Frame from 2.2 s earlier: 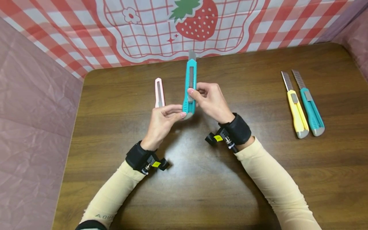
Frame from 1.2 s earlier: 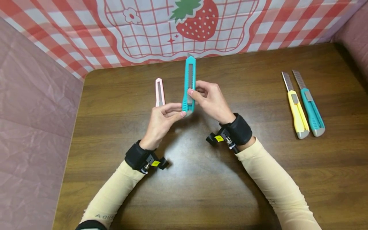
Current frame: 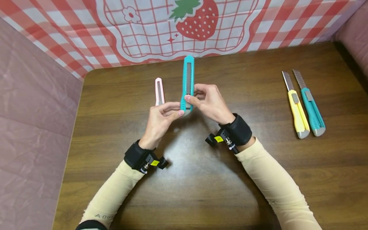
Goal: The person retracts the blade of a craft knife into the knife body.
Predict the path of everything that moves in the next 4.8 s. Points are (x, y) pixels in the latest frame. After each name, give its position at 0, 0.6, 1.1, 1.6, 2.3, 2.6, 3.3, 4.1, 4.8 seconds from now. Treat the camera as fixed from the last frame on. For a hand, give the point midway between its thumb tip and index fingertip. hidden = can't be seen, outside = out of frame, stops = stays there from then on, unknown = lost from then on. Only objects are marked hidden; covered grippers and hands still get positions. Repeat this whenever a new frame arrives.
small teal craft knife: (188, 86) (187, 85) (188, 86) (188, 86) (189, 88) (189, 89) (181, 91) (170, 94) (171, 95)
left hand: (187, 109) (187, 109) (187, 109) (187, 109) (188, 111) (187, 111) (172, 99) (164, 94) (164, 95)
right hand: (189, 96) (190, 96) (190, 97) (190, 97) (191, 96) (192, 95) (185, 96) (177, 95) (178, 96)

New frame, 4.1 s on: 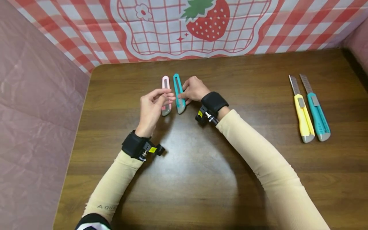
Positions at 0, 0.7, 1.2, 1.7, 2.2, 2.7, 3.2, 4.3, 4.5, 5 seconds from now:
yellow craft knife: (302, 114) (302, 114) (302, 114) (302, 114) (302, 114) (302, 114) (301, 115) (231, 104) (220, 103) (209, 102)
left hand: (173, 92) (173, 93) (174, 94) (180, 98) (188, 104) (193, 108) (194, 110) (205, 119) (208, 120) (208, 122)
right hand: (184, 94) (185, 95) (186, 94) (200, 84) (270, 73) (298, 99) (301, 102) (230, 88) (219, 88) (210, 87)

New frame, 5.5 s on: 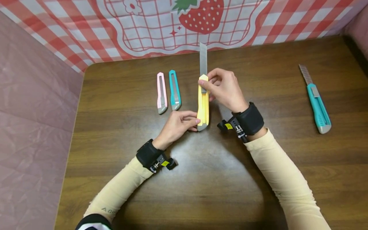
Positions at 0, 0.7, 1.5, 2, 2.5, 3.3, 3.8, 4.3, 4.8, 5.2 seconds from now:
right hand: (205, 83) (206, 86) (207, 89) (205, 87) (203, 88) stops

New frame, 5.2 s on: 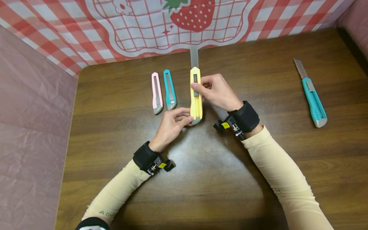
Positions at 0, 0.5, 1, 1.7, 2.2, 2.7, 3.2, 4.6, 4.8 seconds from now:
yellow craft knife: (196, 94) (196, 95) (194, 92) (194, 92) (195, 92) (193, 92) (193, 91) (190, 90) (190, 89)
left hand: (196, 115) (197, 116) (195, 113) (195, 113) (195, 113) (194, 112) (194, 111) (192, 110) (191, 109)
right hand: (196, 89) (196, 91) (194, 90) (193, 91) (194, 92) (192, 94) stops

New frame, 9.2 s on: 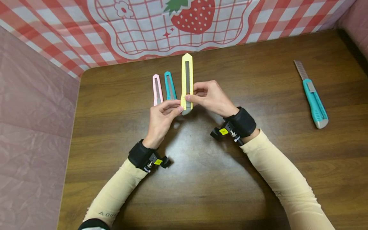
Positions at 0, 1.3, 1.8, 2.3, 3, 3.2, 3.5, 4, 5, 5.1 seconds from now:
right hand: (190, 97) (190, 97) (191, 96) (189, 93) (187, 92) (187, 92) (188, 92) (189, 93) (192, 88) (195, 86)

